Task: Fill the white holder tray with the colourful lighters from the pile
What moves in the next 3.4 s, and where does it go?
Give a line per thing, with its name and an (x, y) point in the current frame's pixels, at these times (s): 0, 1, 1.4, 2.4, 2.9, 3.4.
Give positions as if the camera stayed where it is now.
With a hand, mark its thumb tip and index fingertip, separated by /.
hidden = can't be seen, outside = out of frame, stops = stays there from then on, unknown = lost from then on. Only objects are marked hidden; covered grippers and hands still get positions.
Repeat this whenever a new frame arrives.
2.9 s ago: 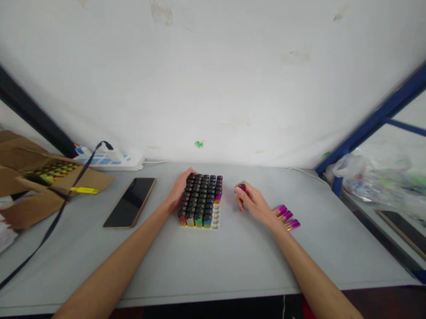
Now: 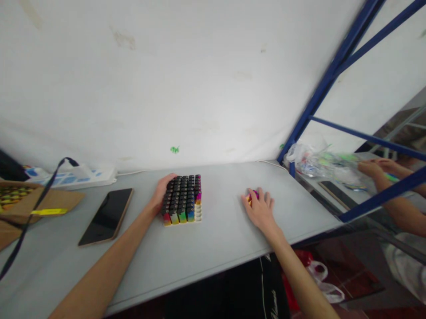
magenta and gold lighter: (254, 195) (224, 184) (222, 180) (222, 183) (222, 185) (203, 197)
right hand: (244, 197)/(249, 189) (221, 184)/(219, 173) (219, 177)/(216, 178) unknown

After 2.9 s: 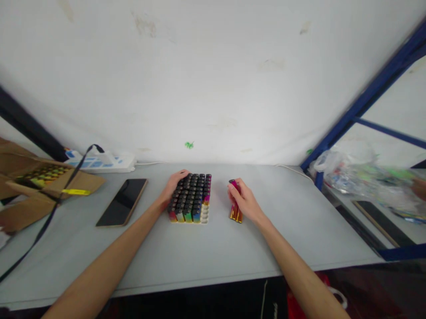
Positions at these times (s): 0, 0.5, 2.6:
magenta and gold lighter: (234, 190) (212, 200) (206, 205)
magenta and gold lighter: (239, 215) hidden (237, 196)
right hand: (228, 187)/(227, 191) (211, 197)/(217, 205) (230, 186)/(236, 198)

